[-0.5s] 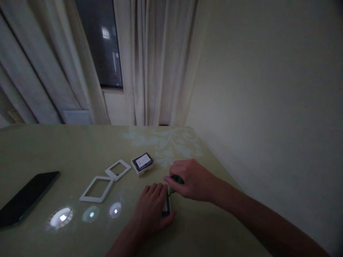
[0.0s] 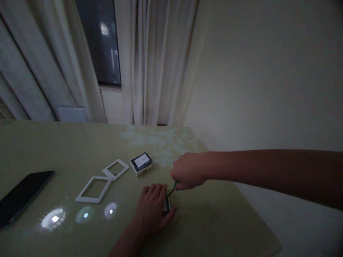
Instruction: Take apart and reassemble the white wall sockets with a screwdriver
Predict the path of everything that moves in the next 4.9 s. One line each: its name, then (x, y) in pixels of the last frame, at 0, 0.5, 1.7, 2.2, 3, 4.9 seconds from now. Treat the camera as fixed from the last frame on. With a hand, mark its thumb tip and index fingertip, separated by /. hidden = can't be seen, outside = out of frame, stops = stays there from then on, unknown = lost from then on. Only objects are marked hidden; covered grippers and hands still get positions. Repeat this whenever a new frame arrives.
green-handled screwdriver: (175, 185) (176, 186) hidden (193, 199) (194, 197) (174, 194)
white rocker cover: hidden hidden (166, 201) (140, 198) (97, 192) (97, 192)
left hand: (174, 207)/(169, 191) (172, 204)/(169, 192) (168, 202)/(170, 193) (131, 173)/(132, 173) (162, 222)/(168, 192) (173, 215)/(169, 191)

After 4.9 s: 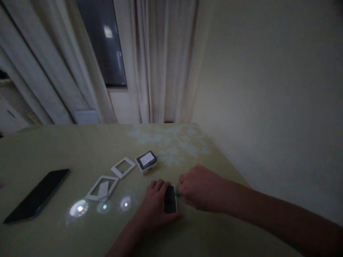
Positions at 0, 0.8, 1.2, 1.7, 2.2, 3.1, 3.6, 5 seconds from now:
green-handled screwdriver: (178, 194) (192, 199) (191, 201) (195, 197) (195, 196) (194, 195) (194, 193) (194, 192)
white rocker cover: hidden (165, 203) (161, 199) (147, 214) (146, 219) hidden hidden hidden
left hand: (179, 215)/(174, 190) (182, 219)/(175, 187) (173, 201)/(170, 183) (169, 208)/(154, 180) (153, 207)/(153, 189) (120, 174)/(117, 178) (110, 179)/(104, 184) (130, 185)/(128, 178)
right hand: (182, 196)/(185, 200) (191, 204)/(190, 201) (193, 205)/(193, 198) (196, 200)/(196, 195) (196, 199)/(196, 195) (194, 198)/(194, 194) (194, 197)/(194, 192) (195, 195)/(195, 190)

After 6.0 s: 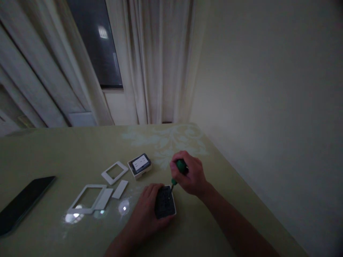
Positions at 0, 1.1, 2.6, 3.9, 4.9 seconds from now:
green-handled screwdriver: (177, 175) (174, 180) (166, 186) (169, 178) (175, 174)
right hand: (172, 163)/(173, 163) (169, 181)/(167, 179) (160, 185)/(163, 182) (161, 173)/(164, 170) (167, 174)/(169, 170)

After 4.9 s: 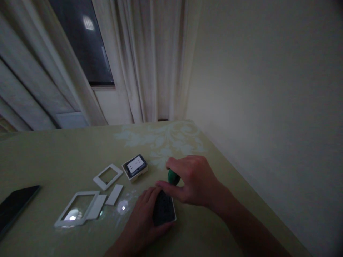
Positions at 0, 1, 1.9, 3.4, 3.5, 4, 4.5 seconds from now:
green-handled screwdriver: (173, 178) (180, 174) (166, 183) (154, 181) (149, 190) (148, 192) (147, 194)
left hand: (167, 219)/(166, 190) (163, 226)/(161, 185) (161, 224)/(164, 191) (163, 225)/(164, 193) (163, 223)/(164, 196) unknown
right hand: (164, 179)/(166, 174) (173, 166)/(175, 168) (161, 178)/(162, 182) (139, 184)/(152, 177) (136, 196)/(145, 190) (141, 196)/(143, 191) (134, 200)/(141, 187)

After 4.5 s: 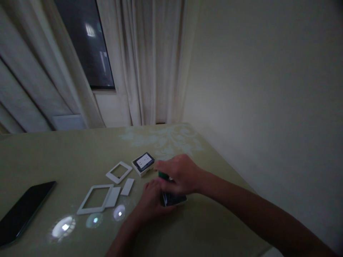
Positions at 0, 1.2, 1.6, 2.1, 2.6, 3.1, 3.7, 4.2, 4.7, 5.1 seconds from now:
green-handled screwdriver: (163, 178) (169, 171) (172, 169) (167, 170) (166, 171) (169, 173) (165, 170) (170, 169) (176, 165) (181, 162)
left hand: (171, 205)/(170, 189) (170, 197)/(169, 179) (166, 185)/(165, 190) (166, 184)/(164, 192) (164, 185)/(162, 189) (167, 186)/(163, 190) (164, 187)/(163, 185) (167, 185)/(165, 187) (175, 205)/(171, 182) (172, 204)/(172, 182)
right hand: (155, 181)/(158, 173) (167, 172)/(152, 161) (161, 175)/(156, 153) (159, 176)/(153, 158) (158, 177)/(152, 159) (159, 177)/(153, 160) (159, 176)/(153, 159) (160, 174)/(154, 158) (166, 164)/(160, 152) (170, 162)/(163, 152)

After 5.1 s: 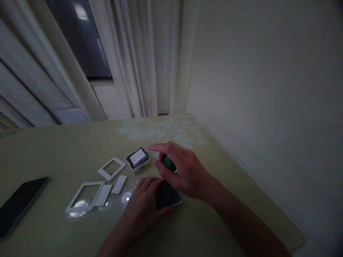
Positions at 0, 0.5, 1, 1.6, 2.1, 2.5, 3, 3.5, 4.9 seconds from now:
green-handled screwdriver: (169, 165) (173, 163) (170, 164) (171, 165) (164, 180) (161, 182) (159, 183) (171, 175) (181, 166)
white switch base with black interior: (168, 194) (165, 197) (166, 195) (164, 195) (158, 203) (159, 205) (158, 206) (156, 201) (159, 204)
left hand: (166, 205)/(166, 181) (164, 208)/(164, 183) (167, 208)/(165, 181) (166, 210)/(163, 182) (161, 203)/(161, 187) (161, 190)/(161, 197) (163, 194)/(160, 200) (158, 217)/(159, 183) (158, 220)/(163, 190)
right hand: (155, 164)/(146, 151) (159, 160)/(151, 148) (157, 163)/(150, 152) (162, 162)/(149, 155) (149, 186)/(148, 180) (149, 191)/(143, 177) (152, 190)/(141, 176) (159, 171)/(157, 168) (187, 166)/(191, 166)

